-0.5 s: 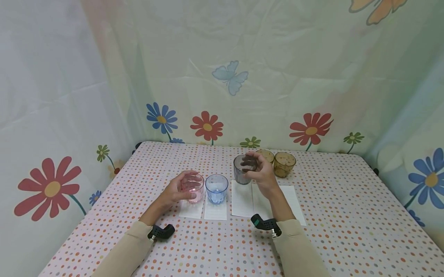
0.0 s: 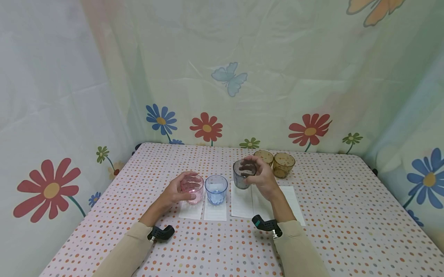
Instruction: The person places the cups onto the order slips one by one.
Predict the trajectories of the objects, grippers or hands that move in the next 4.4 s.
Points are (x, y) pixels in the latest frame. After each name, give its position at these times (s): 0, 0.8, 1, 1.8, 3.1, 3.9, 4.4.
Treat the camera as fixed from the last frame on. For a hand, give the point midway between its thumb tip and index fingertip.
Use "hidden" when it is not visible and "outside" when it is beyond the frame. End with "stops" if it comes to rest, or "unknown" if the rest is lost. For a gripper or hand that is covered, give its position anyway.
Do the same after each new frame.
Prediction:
smoky gray cup: (243, 174) (241, 182) (241, 183) (241, 187) stops
right hand: (254, 171) (252, 178) (252, 179) (252, 184) (257, 181) (265, 166) (264, 161)

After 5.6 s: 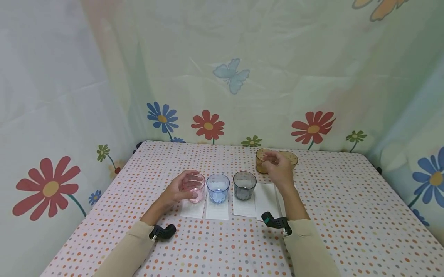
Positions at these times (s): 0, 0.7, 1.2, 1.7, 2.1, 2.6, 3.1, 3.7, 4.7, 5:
right hand: (275, 157) (283, 153) (282, 153) (279, 152) (277, 152) (275, 151) (274, 151) (272, 151) (268, 151) (267, 152)

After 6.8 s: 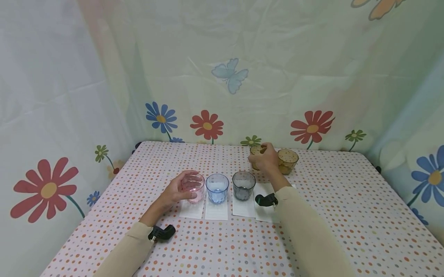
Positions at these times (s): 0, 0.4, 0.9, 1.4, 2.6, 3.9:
amber cup: (259, 158) (259, 156) (261, 155) (262, 156) (267, 167) (267, 180)
right hand: (266, 151) (265, 149) (267, 148) (268, 149) (272, 162) (271, 176)

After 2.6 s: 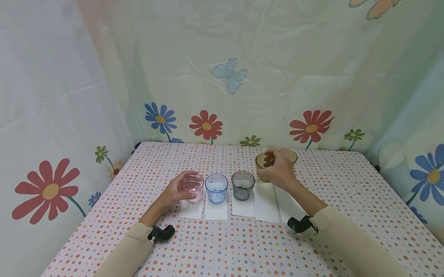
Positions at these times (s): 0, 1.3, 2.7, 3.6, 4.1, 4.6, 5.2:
amber cup: (266, 167) (266, 180) (266, 188) stops
right hand: (271, 162) (270, 176) (270, 184) (269, 183) (269, 181) (272, 174) (274, 174)

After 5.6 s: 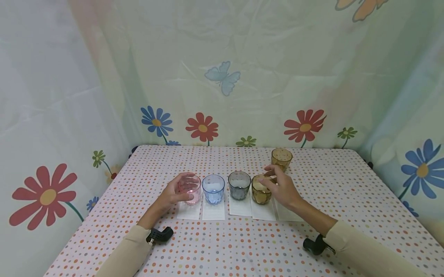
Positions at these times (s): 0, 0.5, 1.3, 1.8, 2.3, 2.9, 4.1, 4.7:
right hand: (272, 173) (274, 170) (284, 159) (290, 154) (289, 152) (290, 147) (287, 148) (286, 149)

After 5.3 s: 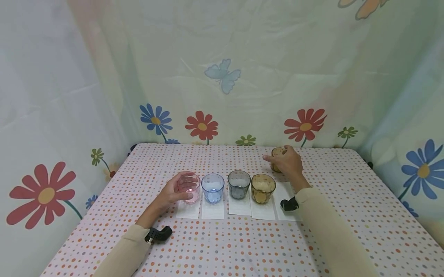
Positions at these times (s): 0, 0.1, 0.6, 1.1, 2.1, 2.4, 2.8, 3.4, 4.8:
amber cup: (280, 159) (280, 160) (280, 159) (280, 159) (279, 159) (279, 159) (278, 158) (277, 158) (281, 169)
right hand: (285, 151) (285, 151) (286, 154) (286, 154) (285, 154) (284, 153) (284, 152) (281, 154) (283, 165)

